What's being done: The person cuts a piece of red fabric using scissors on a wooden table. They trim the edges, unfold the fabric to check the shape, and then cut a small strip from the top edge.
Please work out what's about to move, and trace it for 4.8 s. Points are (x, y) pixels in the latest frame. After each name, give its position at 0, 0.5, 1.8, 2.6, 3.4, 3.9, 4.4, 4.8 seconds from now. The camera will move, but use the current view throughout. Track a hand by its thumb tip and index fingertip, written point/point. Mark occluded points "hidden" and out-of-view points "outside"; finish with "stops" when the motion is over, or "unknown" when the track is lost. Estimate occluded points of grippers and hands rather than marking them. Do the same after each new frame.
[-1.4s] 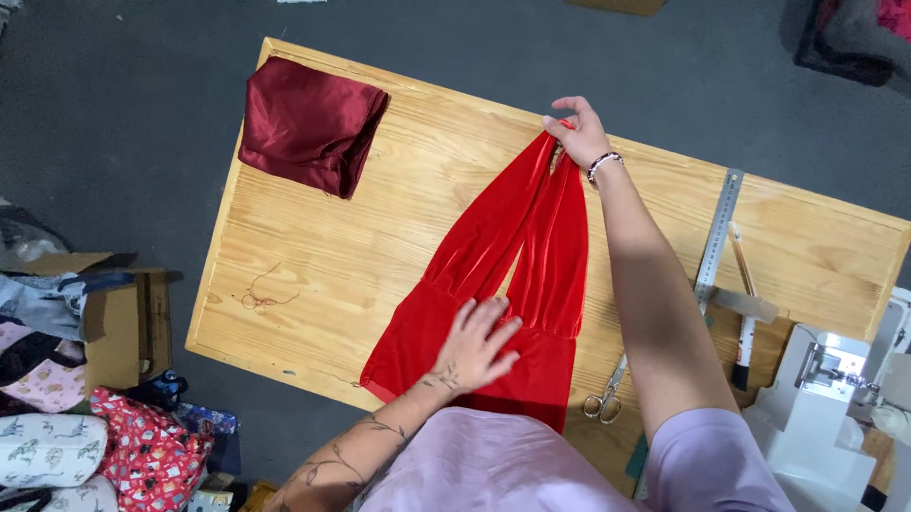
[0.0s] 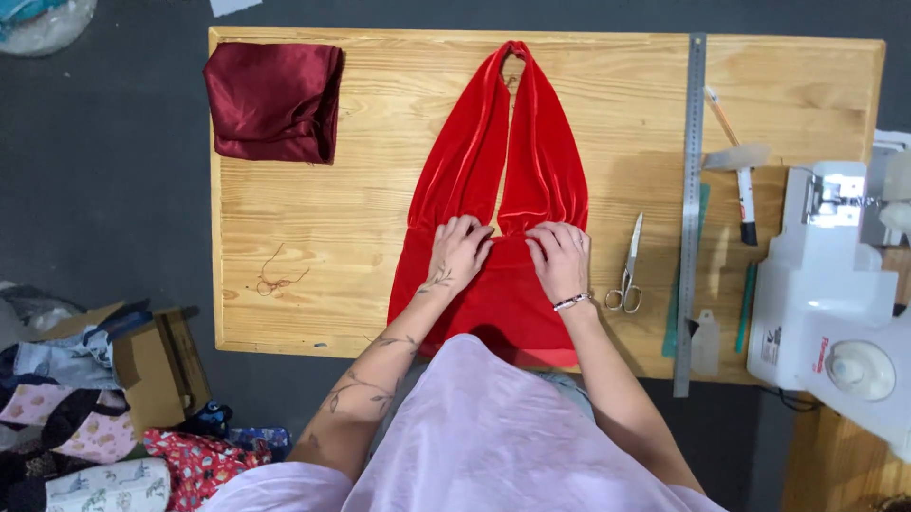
red velvet halter top: (498, 216) (500, 218) (498, 225) (496, 234) (493, 237) (490, 244) (487, 243) (496, 235)
left hand: (491, 244)/(491, 233) (500, 236)/(499, 232) (414, 247)/(403, 242) (402, 298)/(393, 286) (395, 335)/(381, 327) (393, 358)/(384, 350) (410, 343)/(409, 327) (562, 297)/(589, 281)
right hand: (529, 241)/(529, 234) (534, 247)/(535, 239) (580, 264)/(593, 261) (569, 307)/(588, 294) (462, 296)/(456, 282) (402, 287)/(398, 250) (543, 317)/(541, 304) (580, 339)/(595, 338)

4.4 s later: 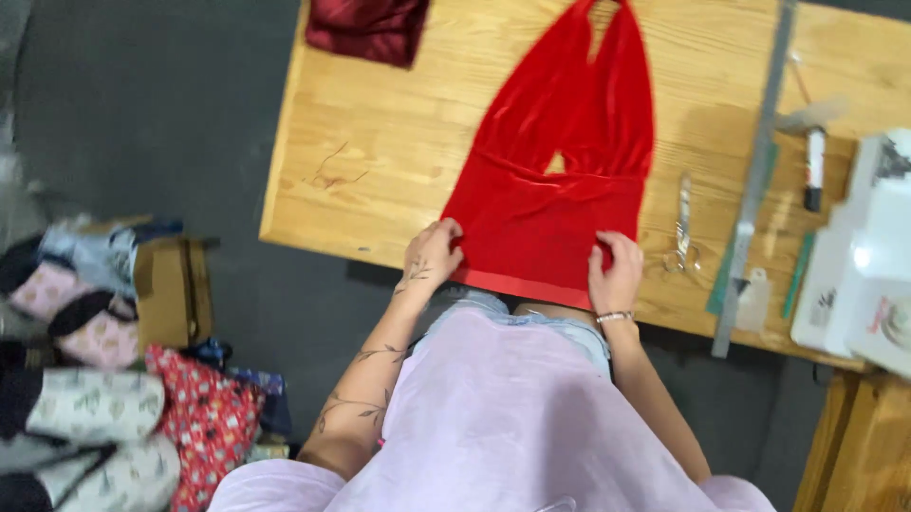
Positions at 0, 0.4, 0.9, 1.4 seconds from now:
left hand: (460, 252)/(461, 238) (618, 231)/(648, 218) (617, 214)/(632, 208) (505, 208)/(511, 192)
right hand: (596, 248)/(597, 234) (623, 286)/(637, 288) (621, 302)/(627, 307) (613, 305)/(628, 301)

